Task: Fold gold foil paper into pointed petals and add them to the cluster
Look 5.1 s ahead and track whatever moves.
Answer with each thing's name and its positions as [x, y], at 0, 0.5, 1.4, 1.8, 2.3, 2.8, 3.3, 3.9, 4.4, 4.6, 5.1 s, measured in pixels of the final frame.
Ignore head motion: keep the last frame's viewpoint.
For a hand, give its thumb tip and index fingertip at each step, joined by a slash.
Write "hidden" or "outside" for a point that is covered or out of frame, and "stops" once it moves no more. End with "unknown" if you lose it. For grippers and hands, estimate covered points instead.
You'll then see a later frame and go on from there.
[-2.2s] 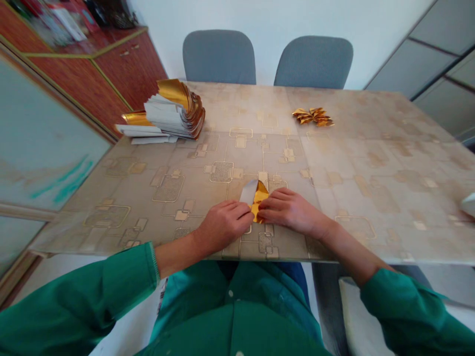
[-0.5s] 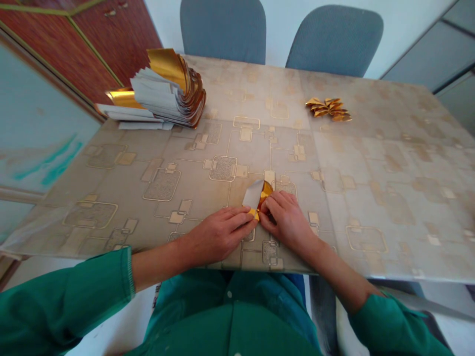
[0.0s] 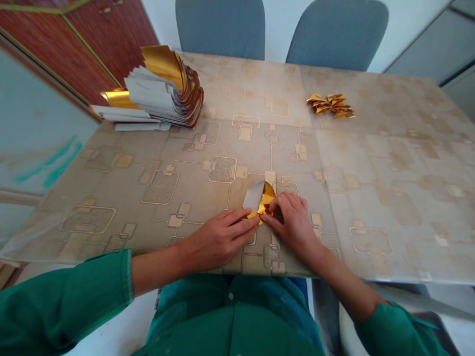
gold foil paper petal: [259, 200] [259, 200] [260, 209] [260, 212] [262, 211] [261, 214] [256, 212] [251, 209] [251, 201] stops
left hand: [247, 240]/[260, 228] [252, 237]/[263, 226] [263, 212]/[262, 191] [260, 219]/[264, 199] [258, 221]/[264, 207] [254, 222]/[264, 208] [245, 230]/[247, 226] [236, 222]/[243, 219] [240, 213]/[241, 209] [240, 208]/[240, 206] [239, 203]/[238, 199]
right hand: [263, 212]/[271, 214] [268, 209]/[276, 207] [263, 212]/[263, 201] [263, 218]/[262, 205] [264, 190]/[260, 185] [262, 197]/[265, 198] [263, 213]/[264, 213] [267, 219]/[261, 212] [264, 209]/[261, 209] [265, 206]/[264, 208] [265, 199]/[264, 198]

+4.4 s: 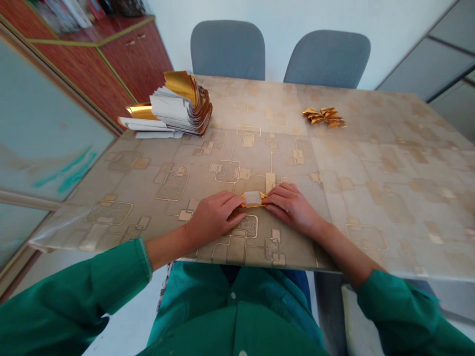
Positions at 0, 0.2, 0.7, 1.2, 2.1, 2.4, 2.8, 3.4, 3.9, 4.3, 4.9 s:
left hand: [243, 209]/[244, 206] [243, 205]/[243, 203] [243, 200]/[242, 197] [242, 200]/[245, 196] [247, 206]/[261, 200] [247, 208]/[262, 200] [247, 210]/[262, 201] [248, 210]/[262, 201] [238, 206]/[246, 202] stops
right hand: [265, 206]/[263, 207] [266, 203]/[265, 206] [266, 197]/[265, 197] [265, 196]/[263, 194] [265, 195]/[263, 195] [267, 195]/[263, 195] [267, 195]/[268, 199] [260, 214]/[257, 191] [256, 220]/[253, 196] [248, 211]/[245, 190] [256, 206]/[252, 193]

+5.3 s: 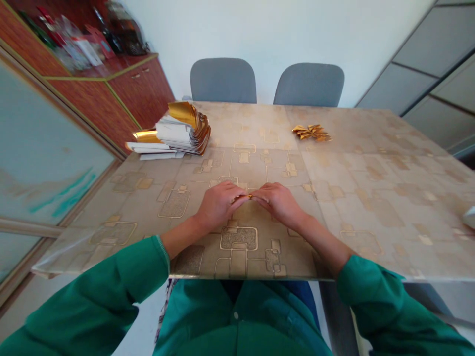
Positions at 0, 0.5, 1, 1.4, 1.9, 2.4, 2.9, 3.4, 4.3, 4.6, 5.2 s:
left hand: [248, 197]/[246, 198] [252, 193]/[250, 197] [250, 195]/[252, 199] [250, 191]/[252, 189] [251, 189]/[251, 193] [253, 193]/[254, 204] [249, 182]/[252, 191] [241, 175]/[243, 183] [254, 191]/[252, 196] [251, 187]/[248, 193] [241, 179]/[240, 183]
right hand: [251, 200]/[251, 203] [263, 188]/[257, 191] [256, 195]/[267, 206] [262, 193]/[267, 204] [265, 191]/[264, 200] [256, 194]/[258, 203] [264, 190]/[267, 199] [264, 189]/[263, 197] [260, 189]/[264, 201] [256, 192]/[261, 203] [270, 182]/[268, 189]

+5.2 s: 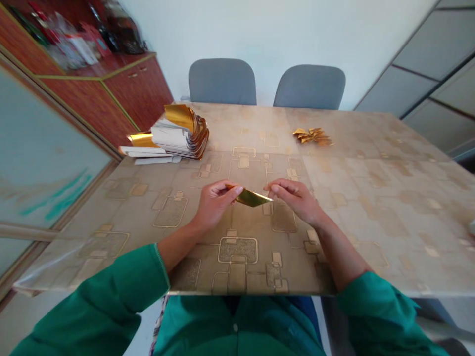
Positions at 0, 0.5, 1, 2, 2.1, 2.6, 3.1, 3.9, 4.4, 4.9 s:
gold foil paper petal: [251, 198] [255, 198] [255, 184] [253, 192] [254, 192] [256, 192] [255, 198] [256, 216] stops
left hand: [241, 188]/[239, 191] [249, 193]/[246, 199] [249, 191]/[245, 191] [256, 198]/[251, 191] [256, 199]/[251, 189] [256, 200]/[250, 186] [253, 197]/[251, 189] [255, 199]/[258, 199] [256, 201]/[258, 201] [256, 202]/[253, 201]
right hand: [272, 191]/[269, 197] [261, 201]/[263, 207] [262, 193]/[256, 194] [258, 199]/[253, 186] [258, 200]/[253, 186] [260, 200]/[257, 187] [256, 201]/[254, 192] [258, 198]/[255, 198] [259, 198]/[254, 200] [258, 200]/[255, 203]

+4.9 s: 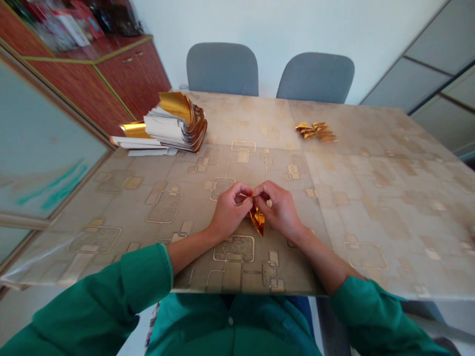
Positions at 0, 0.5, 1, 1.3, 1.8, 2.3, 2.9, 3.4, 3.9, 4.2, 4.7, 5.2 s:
gold foil paper petal: [257, 216] [254, 216] [245, 198] [257, 185] [256, 184] [255, 184] [257, 182] [255, 182] [248, 200] [259, 218] [255, 219] [253, 217]
left hand: [255, 199]/[252, 198] [254, 198]/[248, 197] [242, 185]/[240, 182] [250, 204]/[255, 198] [257, 208]/[257, 208] [255, 204]/[257, 205] [256, 206]/[259, 203] [254, 199]/[250, 192] [251, 188]/[255, 187] [260, 202]/[264, 206] [258, 202]/[264, 206] [259, 208]/[267, 203]
right hand: [257, 197]/[254, 200] [257, 198]/[251, 197] [252, 214]/[250, 219] [259, 206]/[258, 208] [260, 207]/[259, 209] [259, 204]/[258, 206] [259, 203]/[259, 206] [262, 200]/[260, 205] [259, 203]/[255, 201] [259, 195]/[258, 195] [259, 197]/[258, 199] [259, 197]/[258, 199]

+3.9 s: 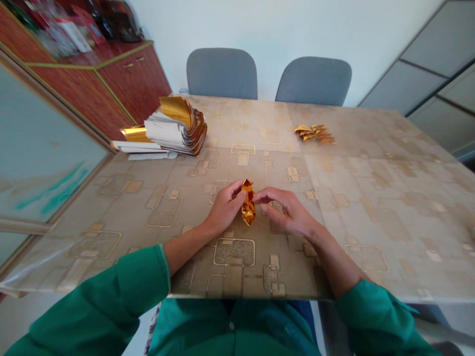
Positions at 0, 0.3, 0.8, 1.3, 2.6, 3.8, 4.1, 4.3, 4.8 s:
gold foil paper petal: [248, 203] [259, 221] [255, 222] [254, 220] [239, 196] [251, 189] [257, 185] [257, 186] [248, 188]
left hand: [251, 191]/[255, 189] [260, 205]/[264, 208] [258, 205]/[265, 209] [259, 211]/[267, 205] [241, 190]/[240, 187] [238, 178]/[245, 180] [245, 185]/[247, 183] [245, 186]/[249, 182] [244, 183]/[243, 179]
right hand: [259, 205]/[255, 203] [259, 198]/[258, 198] [259, 200]/[258, 202] [260, 200]/[258, 202] [250, 216]/[247, 216] [272, 204]/[264, 205] [273, 193]/[270, 185] [272, 192]/[270, 185] [264, 199]/[260, 199]

